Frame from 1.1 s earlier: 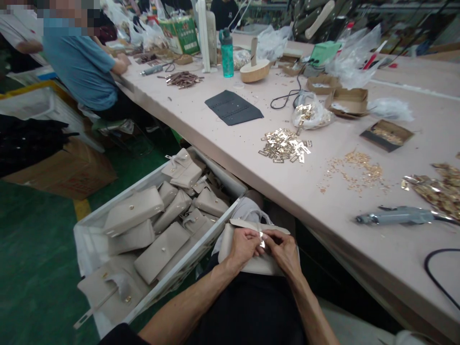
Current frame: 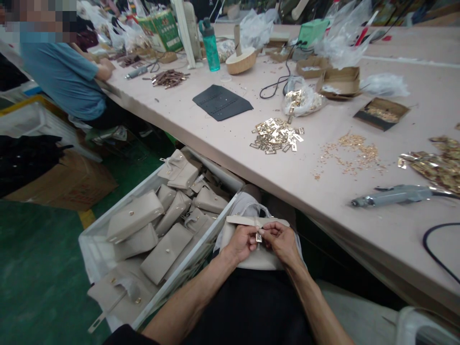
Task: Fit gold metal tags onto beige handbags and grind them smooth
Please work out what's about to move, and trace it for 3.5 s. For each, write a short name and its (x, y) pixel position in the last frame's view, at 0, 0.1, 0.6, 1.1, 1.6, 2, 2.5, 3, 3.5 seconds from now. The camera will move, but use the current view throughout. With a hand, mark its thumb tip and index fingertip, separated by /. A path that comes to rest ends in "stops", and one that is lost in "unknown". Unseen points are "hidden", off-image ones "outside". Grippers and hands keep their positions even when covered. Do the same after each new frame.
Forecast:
gold metal tag: (259, 237) (259, 237) (259, 239) (263, 225) (264, 225) (262, 226) (261, 225) (262, 224) hidden
left hand: (261, 229)/(257, 230) (261, 228)/(258, 230) (263, 228)/(258, 229) (263, 228)/(261, 233) (265, 226)/(268, 225) (263, 227)/(266, 227) (262, 227)/(265, 230) (262, 226)/(264, 229) (261, 225)/(262, 234)
right hand: (260, 230)/(265, 230) (260, 230)/(265, 230) (263, 241)/(256, 237) (266, 225)/(265, 227) (268, 224)/(264, 226) (264, 225)/(262, 228) (264, 221)/(263, 229) (263, 224)/(261, 225) (261, 219)/(264, 231)

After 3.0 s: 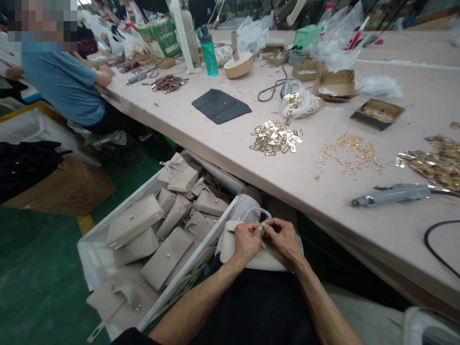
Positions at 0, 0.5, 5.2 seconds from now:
beige handbag: (262, 256) (261, 258) (278, 248)
left hand: (263, 228)/(265, 230) (263, 227)/(264, 236) (279, 220)/(270, 222)

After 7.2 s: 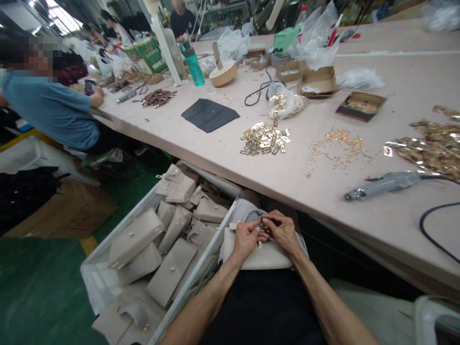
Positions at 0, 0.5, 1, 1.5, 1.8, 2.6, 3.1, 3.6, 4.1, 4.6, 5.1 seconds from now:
beige handbag: (261, 254) (261, 255) (261, 255) (261, 255) (262, 256) (269, 248) stops
grey corded rotary tool: (385, 184) (385, 184) (385, 184) (385, 184) (385, 184) (381, 184) (393, 192) (379, 174) (373, 174) stops
right hand: (264, 219)/(262, 219) (264, 220)/(261, 218) (265, 221)/(259, 218) (262, 219)/(259, 219) (262, 217)/(261, 216) (371, 177)/(399, 180) (393, 175)/(400, 176) (393, 154)/(393, 165) (383, 157)/(389, 170) unknown

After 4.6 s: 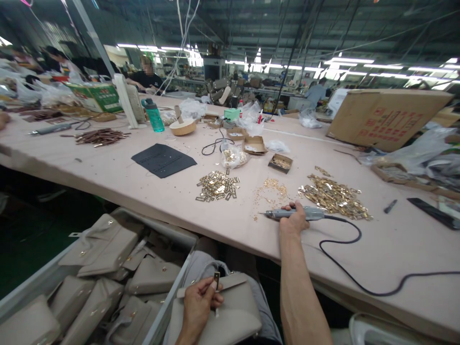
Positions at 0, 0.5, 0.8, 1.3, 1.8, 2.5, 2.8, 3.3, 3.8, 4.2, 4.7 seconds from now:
beige handbag: (227, 311) (227, 312) (227, 313) (227, 314) (225, 315) (222, 322) (223, 321) (219, 326) (219, 328) stops
grey corded rotary tool: (296, 215) (297, 216) (298, 216) (297, 216) (301, 218) (305, 226) (283, 243) (244, 262) (242, 263) (235, 267) (228, 269)
left hand: (220, 281)/(219, 280) (219, 281)/(219, 280) (220, 281)/(219, 280) (220, 282)/(219, 280) (220, 283)/(219, 282) (219, 283)/(219, 282) (218, 284)/(220, 285) (216, 285)/(219, 287) (218, 285)/(220, 290) (218, 284)/(220, 288) (218, 287)/(221, 292)

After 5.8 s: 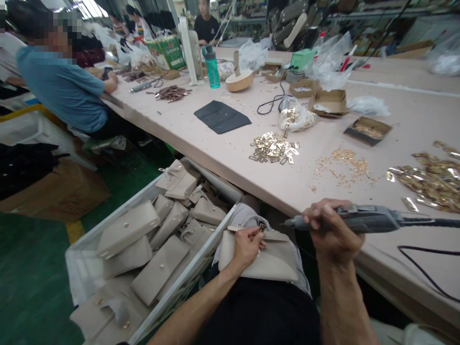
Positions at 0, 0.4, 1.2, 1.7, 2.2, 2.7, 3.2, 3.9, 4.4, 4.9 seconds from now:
grey corded rotary tool: (346, 219) (387, 226) (388, 198) (385, 197) (388, 199) (389, 201) (392, 207) (306, 230) (298, 229) hidden
right hand: (324, 209)/(328, 211) (378, 213)/(382, 216) (398, 185)/(400, 191) (389, 184)/(392, 188) (392, 184)/(395, 190) (393, 186)/(396, 192) (402, 191)/(405, 197) (293, 215)/(295, 219) (284, 214)/(285, 218) unknown

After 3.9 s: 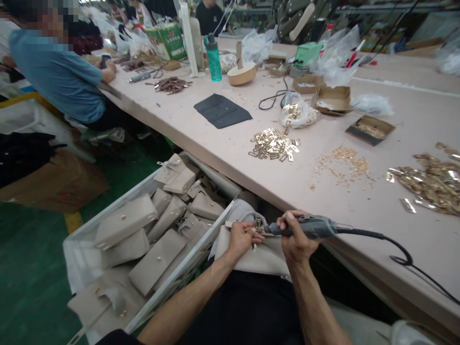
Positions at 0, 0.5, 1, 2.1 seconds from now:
grey corded rotary tool: (302, 228) (294, 226) hidden (389, 213)
right hand: (289, 213)/(291, 217) (280, 211)/(282, 216) unknown

